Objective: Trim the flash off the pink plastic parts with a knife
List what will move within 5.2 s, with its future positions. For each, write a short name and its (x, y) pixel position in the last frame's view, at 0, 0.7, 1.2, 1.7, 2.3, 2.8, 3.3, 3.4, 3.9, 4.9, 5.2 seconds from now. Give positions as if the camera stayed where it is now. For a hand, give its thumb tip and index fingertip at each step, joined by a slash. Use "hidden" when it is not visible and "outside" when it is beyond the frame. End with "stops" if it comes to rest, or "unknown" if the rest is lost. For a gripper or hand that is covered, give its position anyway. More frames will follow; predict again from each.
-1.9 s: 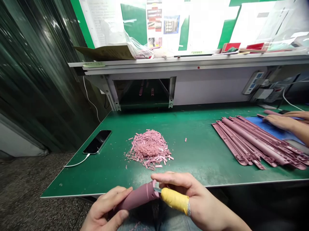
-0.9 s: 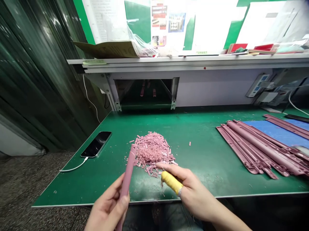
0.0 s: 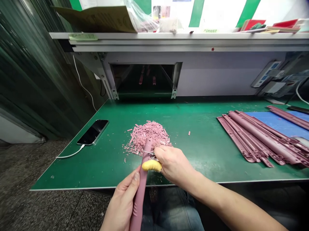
long pink plastic shell with hinge lugs: (140, 196) (126, 172) (135, 180) (149, 185) (143, 194) (140, 195) (132, 179) (137, 180) (147, 183) (124, 182) (106, 159)
small red-handled trimming knife: (153, 154) (150, 165) (147, 174) (164, 139) (157, 155) (152, 164) (156, 167) (156, 151) (160, 149) (161, 174) (142, 201)
left hand: (143, 172)/(145, 167) (127, 140)/(130, 140) (138, 150)/(142, 147) (152, 161)/(153, 154) (148, 167)/(147, 160) (148, 165)/(147, 154) (137, 147)/(140, 141) (142, 156)/(145, 151) (148, 170)/(149, 160) (118, 147)/(123, 137) (106, 163)/(109, 145)
right hand: (149, 161)/(158, 163) outside/(142, 224) (152, 178)/(148, 171) (170, 143)/(167, 137) (151, 157)/(158, 156) (149, 169)/(156, 172) (156, 183)/(148, 176) (160, 158)/(152, 152) (154, 151)/(161, 164) (162, 181)/(151, 170) (145, 206)/(141, 209)

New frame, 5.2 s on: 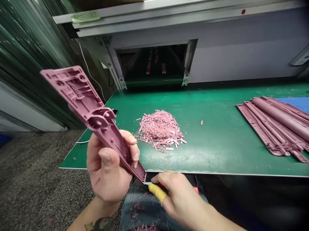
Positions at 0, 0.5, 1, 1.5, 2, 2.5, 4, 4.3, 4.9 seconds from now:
long pink plastic shell with hinge lugs: (113, 141) (102, 155) (99, 136) (128, 158) (109, 134) (101, 177) (126, 150) (124, 135) (127, 150)
small red-handled trimming knife: (152, 184) (153, 173) (162, 189) (179, 160) (164, 169) (168, 164) (172, 176) (165, 181) (170, 157)
left hand: (113, 145)/(115, 128) (100, 169)/(93, 131) (76, 123)/(98, 109) (137, 165)/(154, 153) (130, 163)/(154, 159) (141, 178)/(153, 157) (123, 156)/(146, 155) (129, 158)/(151, 157) (118, 120)/(124, 119)
right hand: (155, 188)/(151, 191) (157, 176)/(153, 176) (145, 198)/(146, 177) (180, 166)/(173, 171) (159, 169)/(170, 172) (168, 166)/(169, 166) (172, 202)/(164, 182) (161, 183)/(170, 181) (170, 164)/(163, 158)

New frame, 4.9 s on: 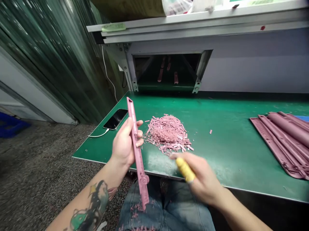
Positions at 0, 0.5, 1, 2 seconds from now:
long pink plastic shell with hinge lugs: (137, 149) (145, 149) (146, 154) (148, 154)
small red-handled trimming knife: (177, 161) (157, 205) (158, 210) (176, 167)
left hand: (132, 120)/(137, 120) (141, 119)/(146, 118) (142, 122)/(151, 119) (155, 128)/(159, 127)
right hand: (178, 168)/(170, 161) (151, 215)/(165, 203) (152, 221)/(160, 209) (179, 179)/(173, 166)

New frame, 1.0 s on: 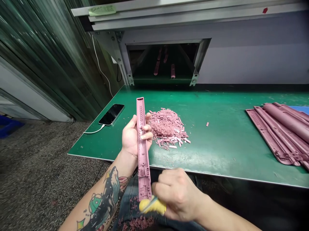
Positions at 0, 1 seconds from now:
small red-handled trimming knife: (154, 200) (173, 159)
left hand: (137, 116)/(147, 112) (151, 121)/(155, 120)
right hand: (149, 211)/(157, 199) (175, 170)/(169, 158)

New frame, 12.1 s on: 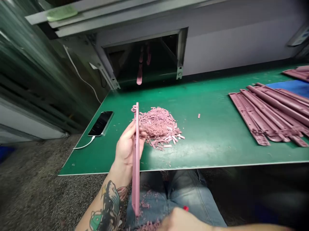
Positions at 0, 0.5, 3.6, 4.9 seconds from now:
long pink plastic shell with rounded tip: (137, 159) (147, 168) (109, 149) hidden
small red-handled trimming knife: (185, 210) (169, 143) (176, 174) (166, 162)
left hand: (140, 126)/(141, 120) (150, 156)/(153, 153) unknown
right hand: outside (151, 147)/(163, 134) (151, 177)/(150, 175) (164, 164)/(171, 169)

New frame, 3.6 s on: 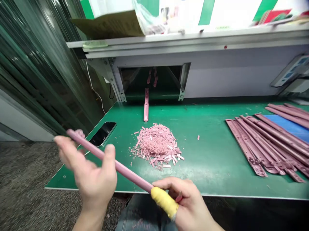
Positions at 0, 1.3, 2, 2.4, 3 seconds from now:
long pink plastic shell with rounded tip: (113, 164) hidden (130, 198) (122, 159) (157, 138)
small red-handled trimming knife: (178, 199) (167, 185) (162, 175) (167, 186) (176, 169)
right hand: (153, 200)/(150, 197) (167, 187)/(172, 193) (162, 176)/(165, 182) (162, 207)/(163, 181) (160, 165)/(161, 144)

